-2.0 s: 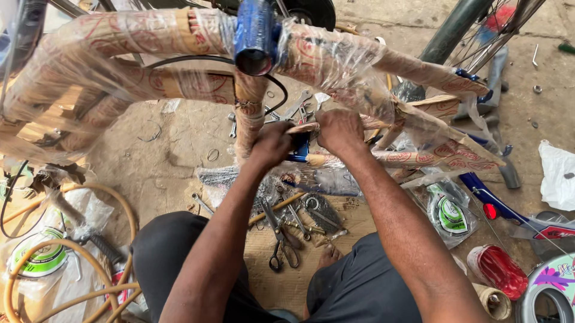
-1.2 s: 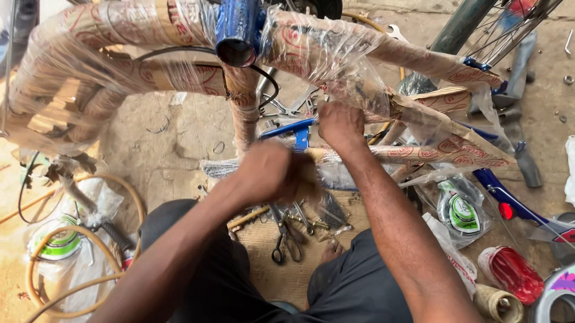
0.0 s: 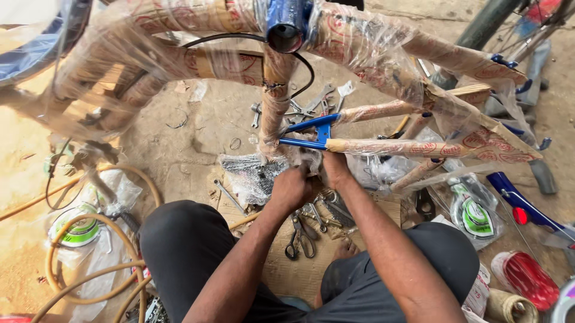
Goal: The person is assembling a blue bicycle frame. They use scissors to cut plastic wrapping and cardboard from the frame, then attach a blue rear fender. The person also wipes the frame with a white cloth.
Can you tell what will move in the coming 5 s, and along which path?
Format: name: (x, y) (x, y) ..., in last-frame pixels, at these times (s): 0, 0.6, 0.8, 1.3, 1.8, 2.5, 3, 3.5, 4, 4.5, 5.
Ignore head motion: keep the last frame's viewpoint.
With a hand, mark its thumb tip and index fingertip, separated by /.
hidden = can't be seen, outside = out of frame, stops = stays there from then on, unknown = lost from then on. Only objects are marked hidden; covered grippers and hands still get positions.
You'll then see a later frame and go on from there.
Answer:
short printed cardboard strip: (312, 175) (340, 129) (351, 128) (352, 126) (353, 119) (368, 194) (243, 159) (149, 205) (53, 252) stops
plastic-covered cardboard sleeve: (359, 43) (359, 43) (359, 43) (359, 43) (359, 43) (359, 43) (359, 43) (359, 43) (359, 43) (359, 43) (357, 20)
clear plastic wrap strip: (310, 160) (333, 192) (342, 205) (367, 241) (434, 242) (460, 189) hidden hidden hidden hidden hidden
left hand: (313, 177)/(307, 169) (349, 124)/(335, 108) (347, 131)/(335, 117) (340, 123)/(342, 116) (347, 121)/(346, 115) (338, 194)/(356, 177) (247, 163)/(249, 148) unknown
right hand: (310, 139)/(306, 136) (289, 151)/(289, 134) (297, 156)/(301, 152) (396, 288)/(388, 292) outside (456, 249)/(467, 237) (258, 186)/(253, 166) (323, 143)/(323, 135) (381, 34)/(381, 23) outside outside

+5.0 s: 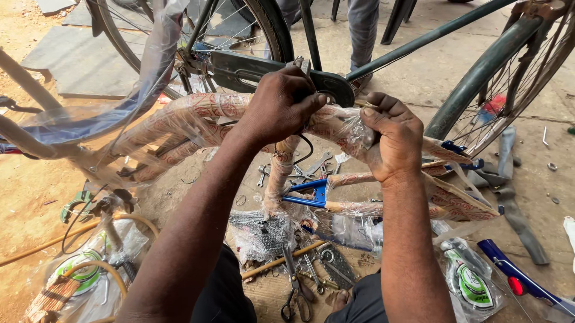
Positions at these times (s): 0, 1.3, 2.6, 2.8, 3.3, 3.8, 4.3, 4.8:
plastic-covered cardboard sleeve: (341, 126) (354, 130) (354, 139) (351, 136) (348, 190) (262, 169) (377, 104) (375, 98)
left hand: (323, 99)/(310, 104) (357, 89)/(342, 84) (300, 292)/(298, 275) (323, 214)/(310, 192) (345, 196)/(344, 196) (266, 162)/(268, 133) (364, 128)/(353, 120) (350, 89)/(338, 90)
right hand: (366, 108)/(370, 95) (356, 120)/(358, 100) (375, 124)/(374, 117) (358, 165)/(371, 138) (371, 152)/(374, 148) (363, 182)/(370, 143) (367, 139)/(378, 125) (367, 144)/(377, 128)

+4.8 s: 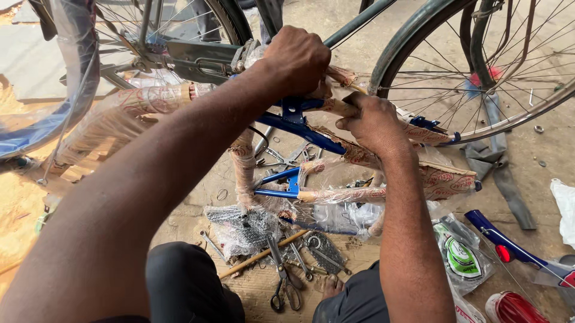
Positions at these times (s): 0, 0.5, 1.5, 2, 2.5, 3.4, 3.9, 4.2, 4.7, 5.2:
blue rear fender: (535, 262) (535, 262) (535, 262) (535, 262) (535, 262) (535, 262) (535, 262) (535, 262) (535, 262) outside
plastic-covered cardboard sleeve: (337, 76) (329, 73) (331, 62) (343, 50) (344, 54) (220, 161) hidden hidden hidden hidden
left hand: (314, 67)/(301, 70) (327, 84)/(305, 90) (323, 47)/(311, 45) (339, 70)/(315, 79) (336, 56)/(317, 57) (209, 179)/(201, 154) (79, 273)/(58, 263) (310, 194)/(310, 173) (355, 214)/(353, 193) (327, 223)/(328, 207)
right hand: (335, 127)/(346, 109) (336, 125)/(344, 109) (326, 124)/(345, 110) (326, 125)/(346, 111) (333, 127)/(347, 114) (212, 192)/(202, 143) (255, 186)/(249, 159) (322, 186)/(314, 160) (496, 219)/(496, 208) (467, 235)/(474, 235)

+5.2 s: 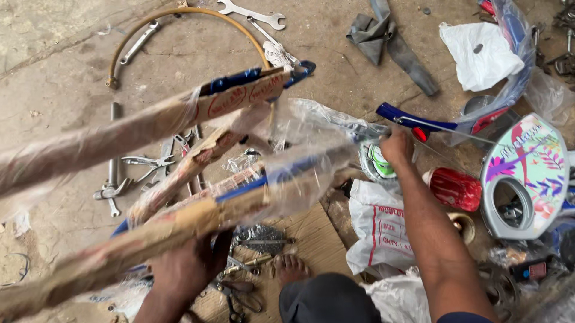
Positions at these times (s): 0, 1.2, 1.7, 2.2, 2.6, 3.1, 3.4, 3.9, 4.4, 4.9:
blue rear fender: (499, 103) outside (508, 109) hidden outside hidden outside outside (110, 243) (186, 227)
left hand: (225, 238)/(215, 220) (228, 220)/(211, 194) (152, 283)/(157, 196) unknown
right hand: (380, 134)/(386, 130) outside unknown

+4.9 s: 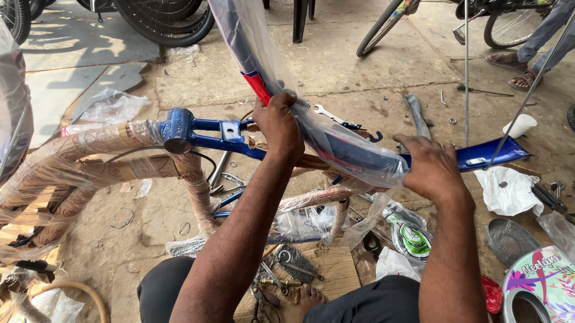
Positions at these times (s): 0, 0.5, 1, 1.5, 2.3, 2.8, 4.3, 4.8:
blue rear fender: (346, 153) (333, 144) (374, 144) (417, 153) (364, 149) (286, 166) (286, 167) (285, 154)
left hand: (288, 97)/(284, 89) (299, 104)/(294, 94) (333, 123)/(307, 96) (301, 207)/(299, 193) (321, 190)/(314, 180) (307, 180)/(294, 172) (277, 182)/(269, 168) (287, 176)/(274, 159)
right hand: (400, 172)/(394, 135) (319, 163)/(328, 128) (383, 177)/(384, 143) (412, 180)/(418, 153) (404, 178)/(396, 150) (364, 191)/(358, 180) (342, 226)/(350, 218) (330, 110)/(326, 116)

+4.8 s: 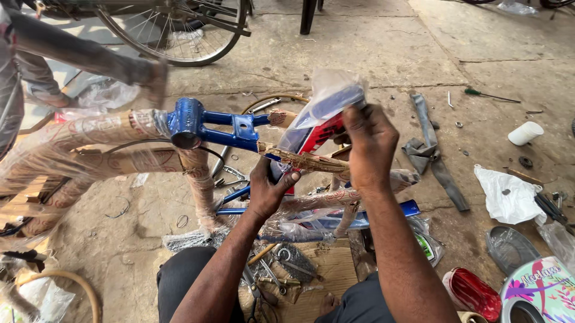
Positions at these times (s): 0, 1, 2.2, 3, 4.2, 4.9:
blue rear fender: (296, 153) (288, 180) (332, 152) (336, 155) (328, 147) (287, 170)
left hand: (296, 175)/(282, 156) (322, 130)/(309, 87) (333, 125)/(340, 77) (333, 132)/(321, 91) (328, 138)/(319, 132) (287, 172)/(273, 151)
right hand: (352, 109)/(346, 114) (350, 99)/(356, 78) (351, 102)/(342, 93) (365, 92)/(342, 86) (344, 100)/(346, 101) (323, 110)/(321, 100)

